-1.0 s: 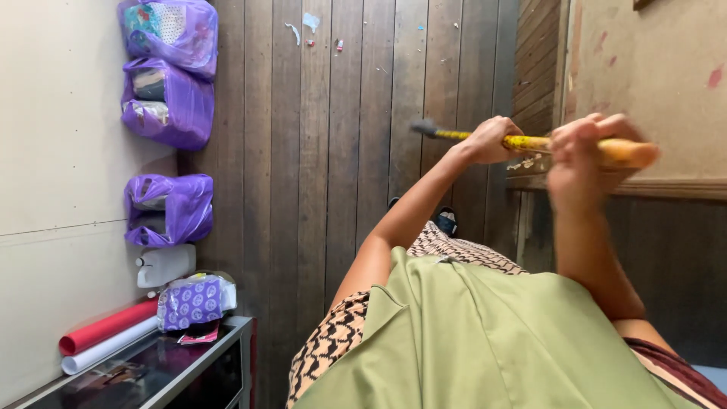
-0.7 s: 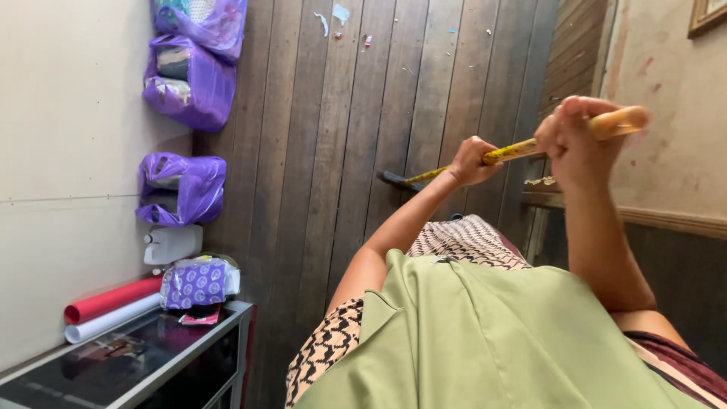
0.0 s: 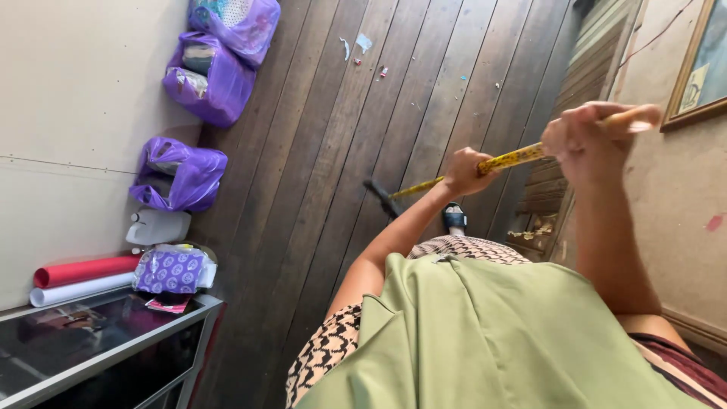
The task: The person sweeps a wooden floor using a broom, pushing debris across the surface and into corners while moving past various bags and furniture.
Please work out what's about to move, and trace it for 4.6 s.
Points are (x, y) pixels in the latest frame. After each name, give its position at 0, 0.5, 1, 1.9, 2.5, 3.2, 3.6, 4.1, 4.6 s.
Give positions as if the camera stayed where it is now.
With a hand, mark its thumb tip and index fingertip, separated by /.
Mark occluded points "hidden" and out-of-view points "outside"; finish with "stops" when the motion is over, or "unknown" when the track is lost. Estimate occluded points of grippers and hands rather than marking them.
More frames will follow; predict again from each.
broom with yellow patterned handle: (491, 166) (474, 146) (446, 161) (391, 185) (382, 204) (400, 186) (393, 197) (393, 188) (383, 192)
left hand: (502, 172)/(497, 166) (492, 133)/(478, 142) (459, 148)/(452, 157) (414, 166)/(407, 173) (401, 191)/(394, 199) (423, 181)/(412, 179) (412, 185)/(404, 192) (416, 173)/(408, 181) (407, 180)/(401, 183)
right hand: (590, 111)/(577, 123) (487, 163)/(518, 169) (446, 161)/(465, 174) (375, 202)/(403, 209) (422, 169)/(429, 195) (458, 184)/(450, 192) (403, 179)/(416, 205) (423, 188)/(429, 209) (367, 207)/(385, 220)

